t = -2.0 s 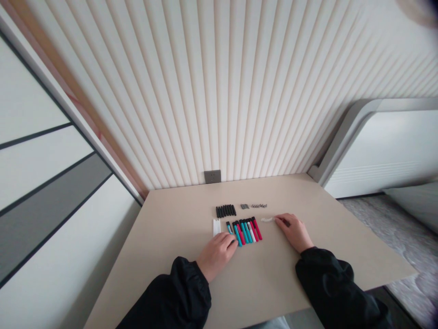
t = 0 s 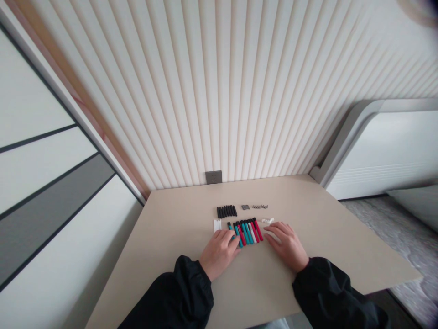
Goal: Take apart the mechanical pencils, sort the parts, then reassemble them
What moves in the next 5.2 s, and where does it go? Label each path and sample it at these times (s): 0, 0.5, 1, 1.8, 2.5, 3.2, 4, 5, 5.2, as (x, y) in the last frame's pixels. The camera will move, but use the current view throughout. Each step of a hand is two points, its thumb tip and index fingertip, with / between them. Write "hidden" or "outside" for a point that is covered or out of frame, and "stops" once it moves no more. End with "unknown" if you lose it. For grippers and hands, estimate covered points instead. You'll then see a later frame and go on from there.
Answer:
left hand: (240, 249)/(241, 241) (242, 246)/(241, 241) (241, 247)/(240, 240) (218, 244)/(226, 237) (212, 224)/(218, 221) (215, 222)/(217, 209) (214, 222)/(216, 219) stops
right hand: (268, 235)/(264, 230) (258, 241)/(254, 234) (257, 238)/(252, 232) (245, 235)/(241, 234) (237, 215)/(235, 216) (232, 217)/(227, 210) (240, 212)/(237, 213) (243, 214)/(237, 210) (246, 213)/(241, 208)

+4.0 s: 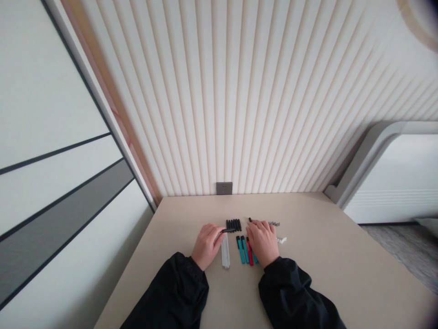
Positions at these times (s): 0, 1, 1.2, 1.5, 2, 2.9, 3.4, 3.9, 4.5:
small metal spring: hidden hidden hidden hidden (251, 224) (239, 227) (237, 227) (238, 229) (236, 231)
right hand: (250, 227)/(247, 227) (253, 229)/(247, 224) (256, 228)/(252, 222) (256, 227)/(252, 223) (257, 226)/(253, 228) (242, 230)/(237, 228) (241, 230)/(237, 227) (242, 231)/(237, 230) (240, 235)/(235, 232)

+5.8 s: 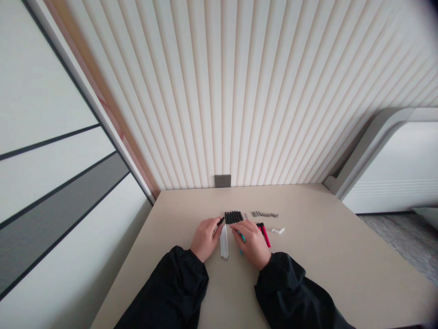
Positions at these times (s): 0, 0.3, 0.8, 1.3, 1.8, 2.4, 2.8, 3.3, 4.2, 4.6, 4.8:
black pencil grip section: (220, 221) (219, 221) (221, 221) (221, 222) (221, 225) (222, 227) (223, 226) (231, 238) (228, 232) stops
thin white refill tube: hidden (226, 238) (229, 239) (230, 237) (231, 235) (229, 233) (236, 219) (240, 215) (247, 215) (240, 220) (237, 221)
left hand: (222, 226)/(224, 220) (221, 225)/(221, 220) (222, 226)/(222, 221) (222, 227)/(223, 222) (224, 228)/(224, 227) (226, 230)/(226, 228) (226, 230)/(227, 227) (232, 241)/(233, 241) (230, 236)/(231, 232) stops
right hand: (234, 232)/(229, 227) (226, 244)/(225, 244) (229, 241)/(229, 244) (233, 239)/(234, 243) (233, 238)/(235, 241) (234, 233)/(234, 239) (240, 222)/(239, 228) (241, 216)/(240, 221) (247, 217)/(246, 217) (240, 222)/(237, 221) (239, 221)/(237, 218)

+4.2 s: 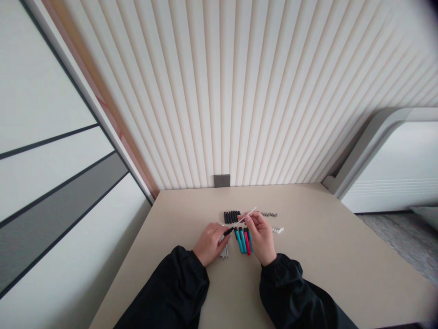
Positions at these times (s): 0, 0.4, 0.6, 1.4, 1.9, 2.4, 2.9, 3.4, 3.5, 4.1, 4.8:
black pencil grip section: (228, 232) (228, 231) (227, 230) (225, 227) (223, 222) (225, 220) (227, 222) (233, 225) (233, 225) (233, 230) (233, 233)
thin white refill tube: (247, 215) (240, 220) (237, 221) (236, 224) (227, 231) (228, 230) (228, 232) hidden hidden hidden hidden
left hand: (230, 236)/(231, 232) (230, 235)/(232, 230) (229, 234)/(231, 229) (227, 230)/(228, 227) (223, 219)/(226, 217) (227, 220)/(229, 215) (230, 225)/(231, 220) (232, 230)/(234, 227) (230, 230)/(234, 225) (228, 233)/(232, 228) (229, 236)/(235, 231)
right hand: (247, 217)/(246, 217) (239, 222)/(237, 221) (239, 221)/(237, 218) (241, 220)/(238, 222) (230, 235)/(227, 241) (230, 235)/(226, 240) (233, 232)/(229, 235) (261, 212)/(258, 211) (260, 212)/(258, 213) (250, 226)/(248, 225) (243, 234)/(240, 231)

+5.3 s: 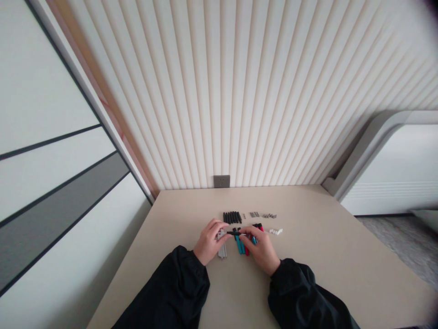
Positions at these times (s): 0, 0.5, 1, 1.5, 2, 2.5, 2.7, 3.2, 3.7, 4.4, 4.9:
right hand: (242, 235)/(239, 234) (243, 235)/(240, 230) (243, 235)/(240, 238) (243, 236)/(239, 236) (243, 236)/(243, 245) (243, 234)/(239, 233) (243, 232)/(240, 237) (243, 232)/(241, 233) (243, 233)/(242, 234) (244, 232)/(242, 238) (238, 241)/(233, 237)

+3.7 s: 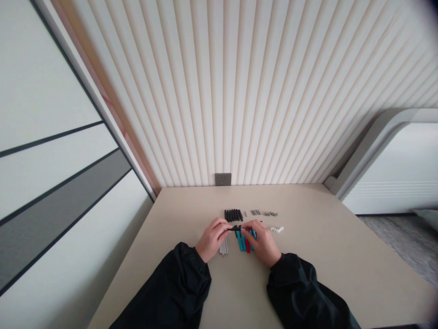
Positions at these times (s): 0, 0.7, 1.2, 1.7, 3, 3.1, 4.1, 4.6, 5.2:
black pencil grip section: (234, 228) (236, 231) (237, 234) (243, 226) (250, 222) (250, 222) (237, 229) (234, 228) hidden
thin white refill tube: hidden hidden (227, 235) (233, 222) (249, 211) (249, 211) (229, 224) (227, 222) (225, 218)
teal pencil barrel: (240, 240) (240, 240) (240, 240) (240, 240) (242, 241) (241, 240) (240, 237) (239, 236) (236, 229)
left hand: (229, 231)/(233, 230) (230, 233)/(234, 232) (232, 236)/(235, 231) (227, 231)/(230, 218) (237, 239)/(239, 239) (236, 237)/(239, 236) (234, 237)/(241, 234) (233, 236)/(239, 233) (230, 231)/(235, 227)
right hand: (244, 230)/(243, 231) (245, 229)/(243, 235) (239, 238)/(234, 234) (244, 230)/(240, 227) (250, 223)/(249, 221) (250, 223)/(249, 222) (240, 234)/(237, 230) (272, 230)/(270, 227) (267, 225)/(263, 224)

